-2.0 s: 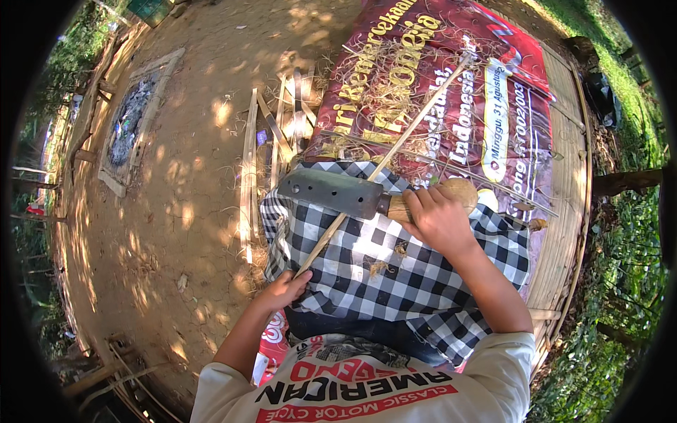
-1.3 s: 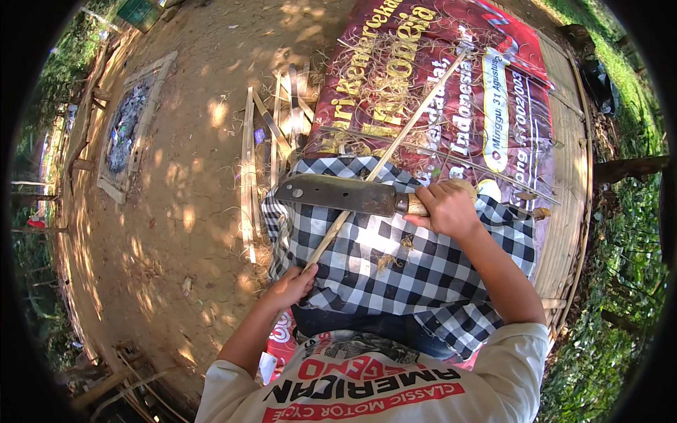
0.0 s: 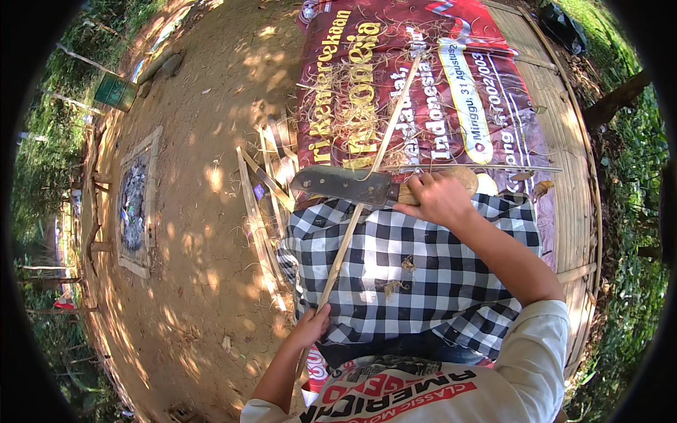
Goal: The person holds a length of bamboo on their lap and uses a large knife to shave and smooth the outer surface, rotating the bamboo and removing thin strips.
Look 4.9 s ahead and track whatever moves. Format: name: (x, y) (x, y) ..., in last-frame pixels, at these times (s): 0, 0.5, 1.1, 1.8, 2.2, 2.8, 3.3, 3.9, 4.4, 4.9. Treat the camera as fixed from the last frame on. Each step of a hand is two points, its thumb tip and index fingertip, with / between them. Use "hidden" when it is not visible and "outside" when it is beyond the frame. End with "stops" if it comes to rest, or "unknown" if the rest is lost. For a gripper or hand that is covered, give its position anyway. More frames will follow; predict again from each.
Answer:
large knife with wooden handle: (379, 189) (399, 162) (352, 233) (351, 228) (416, 136) (381, 173) (439, 114) (379, 186) (443, 104) (380, 194)
long bamboo strip: (365, 196) (370, 189) (355, 185) (356, 186) (380, 181) (368, 170) (383, 174) (373, 165) (380, 173) (375, 162)
left hand: (328, 303)/(320, 322) (327, 302)/(319, 319) (321, 304)/(313, 321) (319, 301)/(307, 319) (324, 298)/(307, 315) (321, 302)/(309, 317) (326, 295)/(314, 310) stops
right hand: (399, 206)/(423, 185) (419, 179)/(442, 160) (381, 240)/(401, 214) (380, 231)/(398, 205) (434, 151)/(455, 138) (407, 194)/(427, 182) (454, 133)/(476, 123) (407, 207)/(429, 188) (458, 123)/(482, 116) (411, 210)/(430, 187)

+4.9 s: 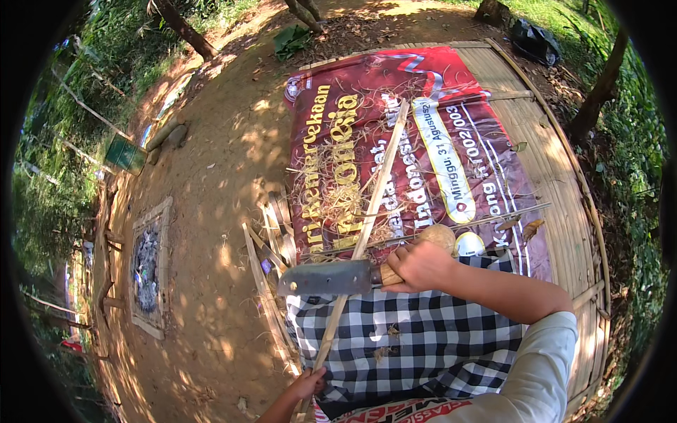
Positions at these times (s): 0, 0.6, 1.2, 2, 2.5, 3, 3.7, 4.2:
large knife with wooden handle: (360, 277) (423, 160) (407, 193) (373, 275) (512, 147) (474, 181) (433, 253) (392, 286)
long bamboo strip: (363, 239) (379, 243) (368, 244) (381, 249) (380, 234) (365, 251) (364, 279) (377, 288)
left hand: (324, 367)/(318, 377) (327, 368)/(318, 379) (326, 368)/(317, 380) (325, 369)/(317, 379) (327, 367)/(320, 377) (318, 366)/(315, 385) (314, 365)/(305, 367) (321, 370)/(316, 373)
right hand: (388, 288)/(407, 263) (438, 186)/(458, 188) (433, 210)/(448, 189) (403, 276)/(416, 248) (519, 173)/(537, 181) (474, 208)/(481, 221) (450, 306)/(458, 298) (412, 327)/(425, 321)

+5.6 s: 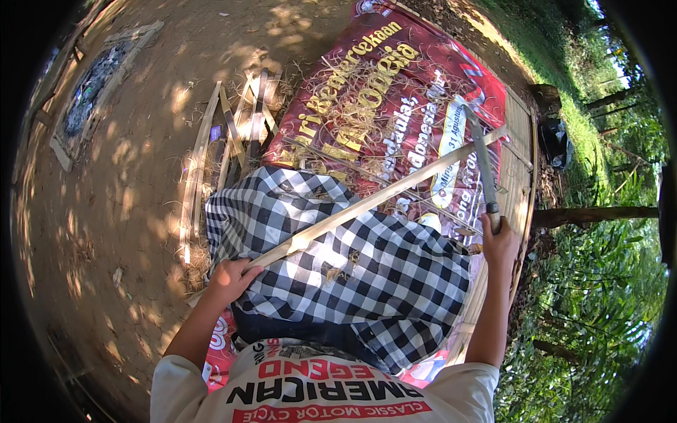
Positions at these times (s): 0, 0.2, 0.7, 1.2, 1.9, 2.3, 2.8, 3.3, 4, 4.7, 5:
large knife with wooden handle: (488, 188) (366, 205) (369, 212) (366, 208) (400, 191) (439, 197) (477, 254) (406, 235) (442, 216) (442, 227) (445, 230)
long bamboo strip: (360, 207) (351, 207) (359, 200) (352, 202) (358, 190) (372, 181) (369, 210) (367, 202) (362, 237) (338, 261) (343, 277)
left hand: (261, 269)/(249, 272) (255, 270)/(245, 270) (257, 270)/(247, 269) (254, 272)/(242, 273) (248, 268)/(238, 268) (248, 260)/(239, 259) (242, 293)/(228, 295) (245, 283)/(236, 285) (239, 303)/(224, 281) (207, 337)/(205, 329) (209, 347)/(198, 339)
right hand: (481, 215)/(493, 226) (381, 238)/(403, 234) (387, 236)/(411, 225) (378, 237)/(404, 229) (413, 218)/(434, 217) (442, 239)/(451, 234) (461, 314)/(458, 300) (402, 286)/(405, 282) (428, 274)/(431, 266) (427, 281)/(429, 274) (430, 286)/(430, 276)

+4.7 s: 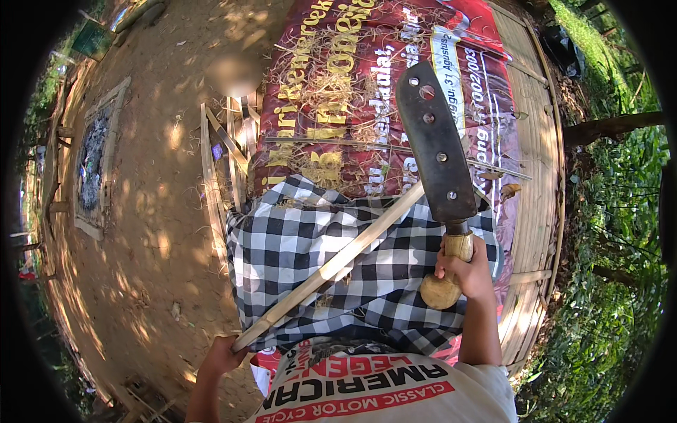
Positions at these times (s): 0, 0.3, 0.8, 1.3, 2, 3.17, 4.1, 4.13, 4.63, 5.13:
large knife with wooden handle: (449, 190) (453, 193) (509, 230) (495, 230) (586, 291) (504, 183) (519, 196) (523, 199) (515, 270) (509, 270)
long bamboo strip: (360, 243) (369, 257) (338, 171) (318, 152) (424, 159) (283, 87) (333, 91) (335, 97) (195, 119) (276, 144)
black and white checkered cloth: (354, 270) (354, 270) (374, 264) (360, 267) (391, 265) (367, 269) (366, 255) stops
left hand: (249, 349)/(246, 343) (254, 358)/(244, 352) (263, 325)/(250, 317) (269, 299)/(265, 300) (347, 336)/(339, 334) (251, 211)/(252, 194) (286, 152)/(278, 148) (286, 154)/(277, 150) (231, 250)/(223, 260) (273, 284)/(269, 290)
right hand: (442, 259)/(444, 249) (446, 263)/(446, 252) (487, 281)/(500, 275) (484, 283)/(494, 278) (559, 302)/(564, 299) (497, 231)/(497, 214) (505, 236)/(509, 231) (506, 239)/(511, 235) (476, 309)/(493, 299) (479, 303)/(488, 303)

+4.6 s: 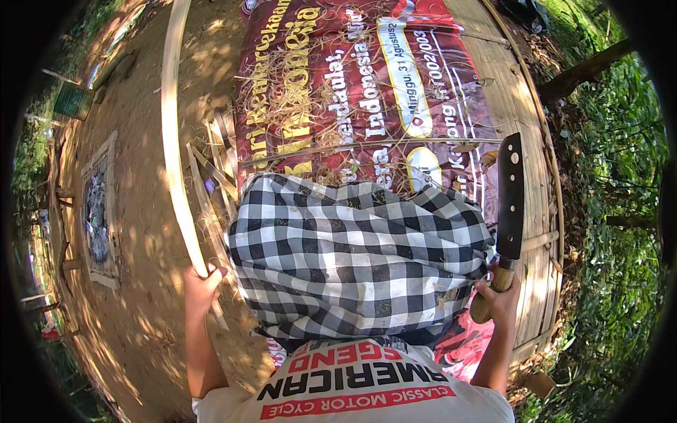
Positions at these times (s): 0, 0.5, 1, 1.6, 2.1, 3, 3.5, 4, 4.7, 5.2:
large knife with wooden handle: (510, 235) (503, 236) (547, 255) (499, 200) (572, 228) (522, 246) (529, 258) (528, 287) (545, 184) (441, 164)
long bamboo strip: (172, 159) (247, 165) (268, 166) (196, 169) (233, 179) (231, 175) (226, 177) (227, 178) (351, 173) (319, 158)
black and white checkered cloth: (358, 259) (356, 256) (362, 260) (358, 260) (369, 261) (369, 267) (374, 267) (374, 268) (360, 267) (360, 267)
left hand: (224, 267)/(218, 277) (270, 293)/(267, 300) (272, 301)/(264, 308) (260, 306)/(255, 313) (264, 300)/(257, 304) (261, 315)/(255, 318) (251, 303)/(248, 307) (248, 295)/(246, 298) (290, 319)/(281, 318) (255, 317)/(257, 328)
right hand: (476, 283)/(494, 270) (479, 277)/(489, 275) (516, 286)/(521, 284) (487, 248)/(493, 243) (536, 248)/(544, 245) (497, 276)/(501, 271) (494, 294)/(503, 277) (509, 327)/(517, 315) (502, 255)/(517, 244) (437, 235)/(452, 222)

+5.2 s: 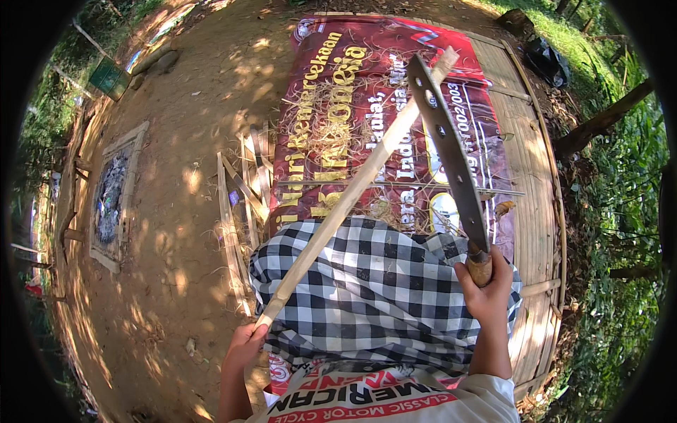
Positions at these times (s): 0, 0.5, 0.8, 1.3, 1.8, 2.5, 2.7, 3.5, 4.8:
large knife with wooden handle: (468, 206) (360, 233) (352, 236) (380, 232) (396, 223) (457, 136) (410, 169) (423, 163) (454, 190)
long bamboo strip: (354, 190) (377, 214) (371, 219) (381, 213) (374, 203) (367, 206) (361, 199) (362, 203) (370, 234)
left hand: (268, 328)/(267, 339) (282, 324)/(279, 329) (281, 326)/(278, 328) (283, 323)/(282, 328) (284, 320)/(281, 327) (279, 319)/(272, 329) (277, 319)/(270, 328) (274, 323)/(269, 331) (268, 331)/(266, 334)
right hand: (459, 266)/(472, 256) (400, 261)/(403, 238) (400, 242)/(399, 231) (428, 217)/(427, 210) (441, 218)/(440, 211) (474, 170)/(479, 166) (434, 202)/(443, 193) (419, 211)/(423, 205) (460, 247)/(459, 236)

